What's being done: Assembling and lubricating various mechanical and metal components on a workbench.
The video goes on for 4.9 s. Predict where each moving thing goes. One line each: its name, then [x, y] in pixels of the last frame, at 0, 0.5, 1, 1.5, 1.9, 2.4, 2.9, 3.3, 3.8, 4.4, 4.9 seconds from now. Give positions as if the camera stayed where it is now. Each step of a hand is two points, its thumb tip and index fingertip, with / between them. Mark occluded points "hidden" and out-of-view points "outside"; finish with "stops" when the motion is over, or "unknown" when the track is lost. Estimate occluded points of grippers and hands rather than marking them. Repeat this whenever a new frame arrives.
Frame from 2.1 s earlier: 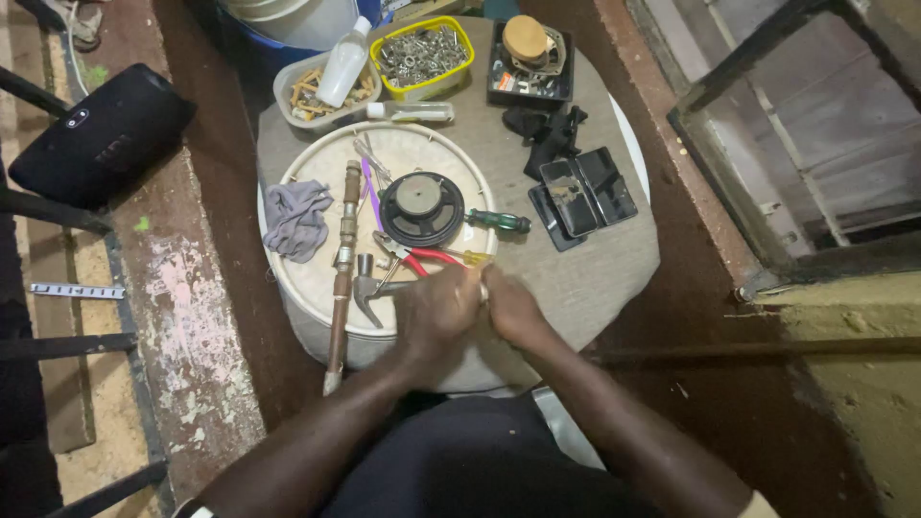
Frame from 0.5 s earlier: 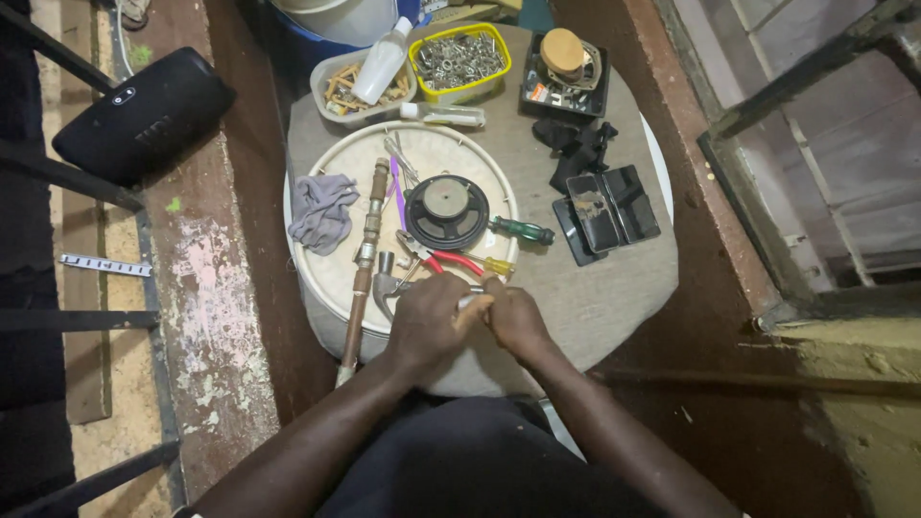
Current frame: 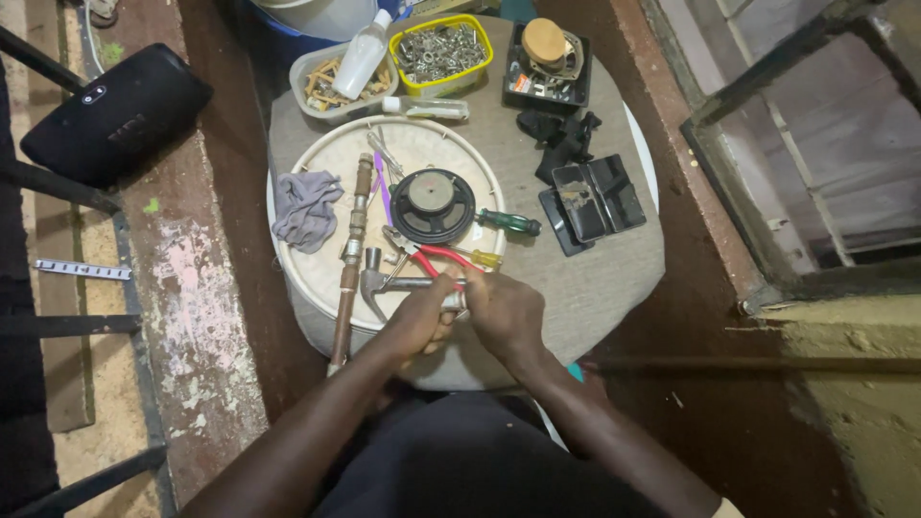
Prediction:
brass threaded pipe fitting: [448, 304] hidden hidden hidden hidden hidden hidden hidden hidden [458, 312] [474, 311]
silver threaded pipe connector: [458, 301] [468, 303] [469, 305] [470, 306] [471, 308] [468, 322] [465, 320] [463, 312] [458, 316] [472, 313] [487, 312]
left hand: [447, 271]/[450, 316] [464, 297]/[461, 305] [467, 284]/[450, 294] [476, 313]/[452, 305] [476, 316]/[465, 305] [463, 296]/[479, 328] [465, 294]/[480, 319] [462, 289]/[476, 316] [465, 304]/[458, 305] [456, 292]/[459, 321] [471, 288]/[469, 314]
right hand: [466, 278]/[472, 290] [481, 285]/[479, 305] [475, 286]/[476, 304] [484, 286]/[467, 319] [483, 277]/[476, 303] [472, 298]/[483, 316] [472, 299]/[475, 303] [476, 288]/[481, 304] [465, 296]/[473, 306] [545, 269]/[555, 267] [557, 254]/[588, 243]

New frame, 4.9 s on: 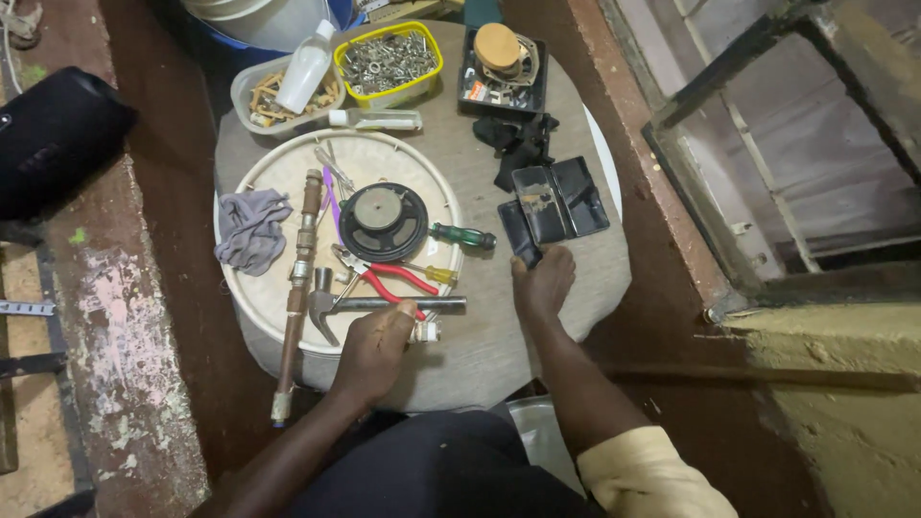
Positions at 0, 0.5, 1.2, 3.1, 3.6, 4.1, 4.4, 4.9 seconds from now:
brass threaded pipe fitting: [414, 332] [418, 329] [392, 324] hidden hidden hidden hidden [379, 324]
silver threaded pipe connector: [429, 332] [432, 329] [405, 324] [388, 334] [385, 325] [387, 338] [390, 340] [383, 324]
black smartphone: [518, 236] [520, 276] [513, 275] [518, 281] stops
left hand: [409, 309]/[411, 334] [411, 304]/[404, 335] [385, 300]/[386, 337] [378, 312]/[369, 330] [380, 302]/[369, 328] [385, 302]/[390, 343] [385, 314]/[375, 323] [378, 293]/[382, 316]
right hand: [514, 262]/[545, 250] [499, 292]/[535, 271] [492, 293]/[523, 276] [397, 297]/[389, 337] [386, 302]/[381, 349] [394, 304]/[407, 324] [393, 304]/[404, 345] [391, 301]/[398, 314]

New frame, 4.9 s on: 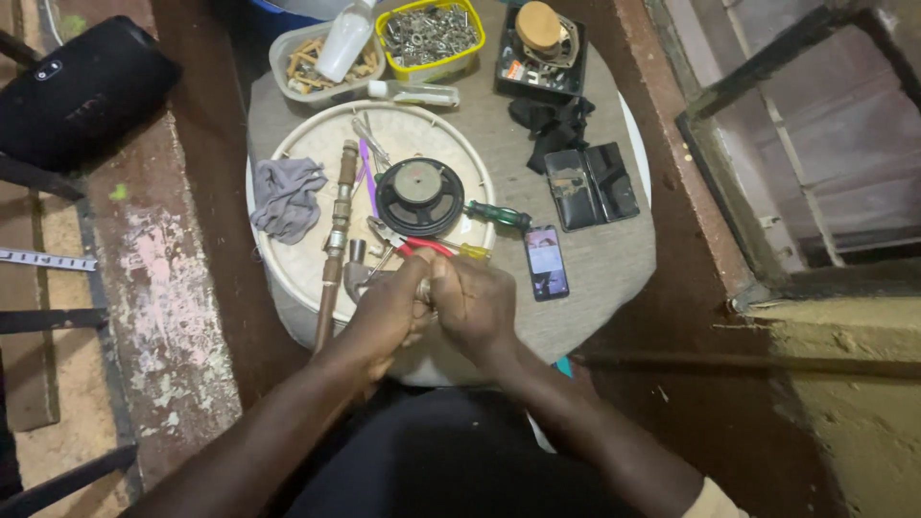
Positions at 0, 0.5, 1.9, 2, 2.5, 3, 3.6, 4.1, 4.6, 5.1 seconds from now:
brass threaded pipe fitting: [422, 291] [411, 277] [393, 294] [385, 296] [390, 295] [367, 286] [367, 294] [362, 299] [373, 312] [374, 303]
silver threaded pipe connector: [427, 291] [425, 277] [415, 299] [408, 296] [404, 298] [441, 301] [436, 302] [461, 332] [424, 327] [432, 322]
left hand: [424, 260]/[423, 284] [400, 250]/[406, 292] [380, 273]/[400, 287] [373, 277]/[393, 282] [374, 270]/[395, 305] [349, 256]/[372, 298] [354, 270]/[379, 328] [339, 272]/[376, 325] [338, 291]/[390, 311] [339, 286]/[385, 307]
right hand: [441, 268]/[442, 282] [449, 249]/[437, 305] [413, 321]/[422, 286] [413, 311]/[418, 287] [408, 315]/[421, 287] [435, 318]/[449, 289] [451, 310]/[427, 289] [416, 327]/[414, 317] [373, 326]/[373, 311] [379, 313]/[376, 314]

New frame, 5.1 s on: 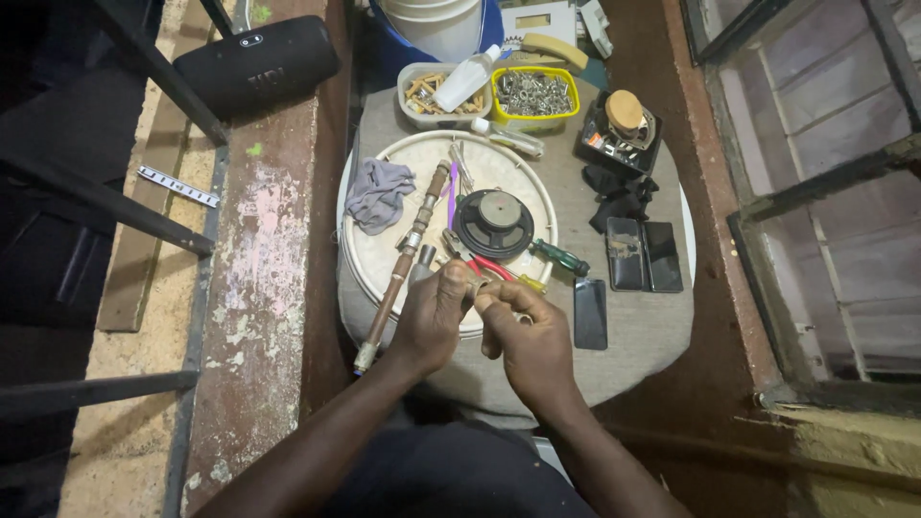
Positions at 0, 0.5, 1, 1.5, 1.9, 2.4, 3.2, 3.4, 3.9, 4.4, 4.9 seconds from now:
brass threaded pipe fitting: [473, 292] [476, 287] [461, 278] [457, 298] [475, 262] [465, 269] [468, 266] [463, 265] [467, 272] [475, 286] [483, 286]
silver threaded pipe connector: [524, 319] [534, 315] [517, 303] [502, 280] [491, 262] [480, 273] [486, 270] [480, 273] [501, 290] stops
left hand: [454, 268]/[476, 300] [448, 258]/[476, 298] [434, 249]/[462, 288] [458, 260]/[458, 305] [485, 266]/[484, 253] [473, 269]/[479, 261] [479, 284]/[494, 261] [465, 266]/[479, 262] [454, 250]/[469, 279] [464, 270]/[475, 280] [483, 279]/[488, 292]
right hand: [482, 299]/[473, 301] [505, 294]/[497, 299] [508, 318]/[505, 292] [472, 312]/[472, 292] [515, 275]/[502, 278] [490, 288]/[489, 274] [492, 290]/[489, 278] [500, 287]/[519, 283] [495, 307]/[500, 278] [485, 304]/[491, 273] [498, 291]/[505, 288]

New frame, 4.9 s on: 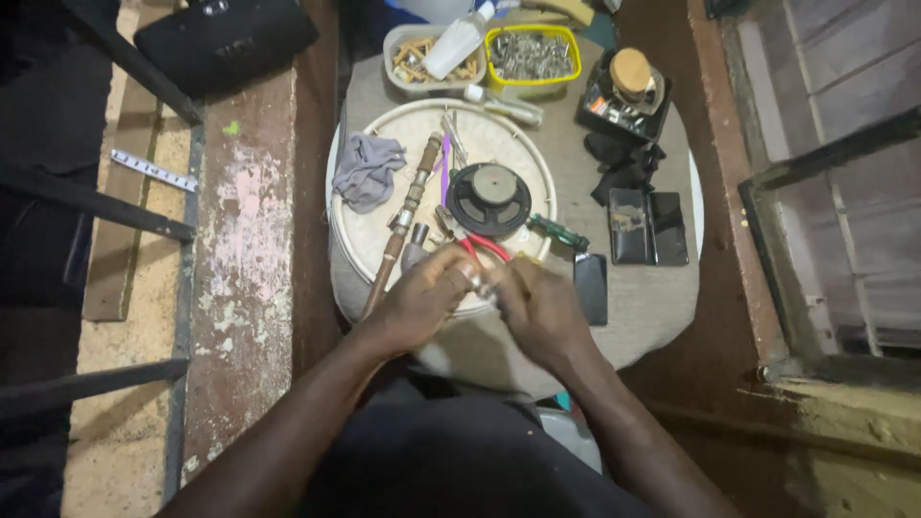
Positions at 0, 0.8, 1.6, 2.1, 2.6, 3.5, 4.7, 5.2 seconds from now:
silver threaded pipe connector: [484, 286] [490, 284] [483, 286] [495, 289] [485, 290] [475, 284] [461, 301] [480, 302]
left hand: [469, 269]/[476, 282] [458, 254]/[469, 278] [453, 258]/[464, 279] [465, 269]/[475, 283] [464, 274]/[476, 283] [464, 273]/[473, 277] [456, 286]/[453, 301] [479, 287]/[469, 304]
right hand: [484, 283]/[493, 277] [487, 303]/[505, 279] [477, 303]/[493, 282] [494, 288]/[487, 283] [499, 283]/[491, 317] [483, 276]/[482, 298] [475, 287]/[479, 290] [487, 289]/[481, 310]

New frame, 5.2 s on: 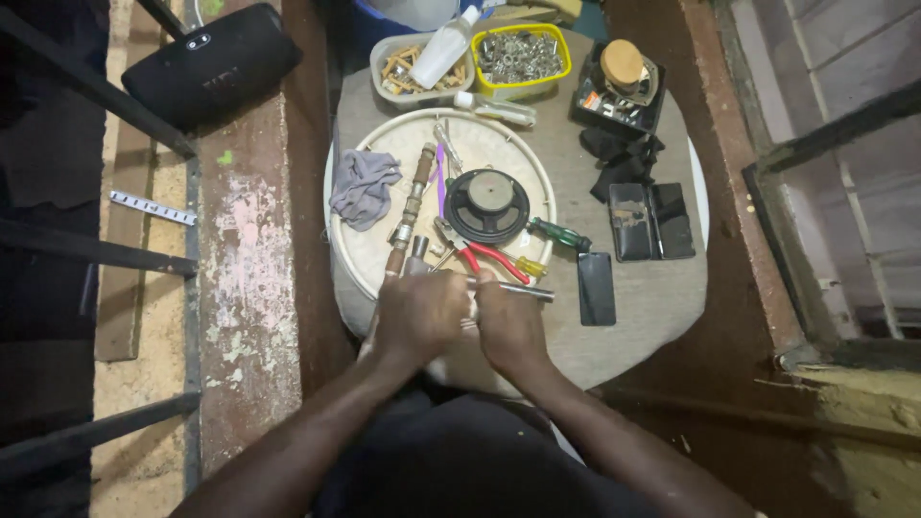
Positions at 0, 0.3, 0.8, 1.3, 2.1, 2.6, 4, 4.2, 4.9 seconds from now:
brass threaded pipe fitting: hidden hidden hidden hidden [444, 321] [452, 305] [432, 328] [432, 318] [439, 291]
silver threaded pipe connector: [472, 307] [468, 332] hidden hidden [458, 318] [460, 308] [480, 321] [480, 318] [494, 293]
left hand: [467, 293]/[459, 310] [466, 307]/[449, 319] [449, 293]/[443, 300] [439, 352]/[449, 355] [439, 299]/[454, 312] [450, 301]/[457, 302] [437, 331]/[435, 313] [442, 328]/[430, 307] [426, 286]/[445, 288]
right hand: [478, 294]/[474, 315] [464, 306]/[470, 326] [462, 283]/[461, 305] [440, 330]/[457, 337] [467, 296]/[472, 315] [468, 297]/[469, 314] [476, 317]/[479, 300] [469, 315]/[476, 304] [481, 299]/[480, 279]

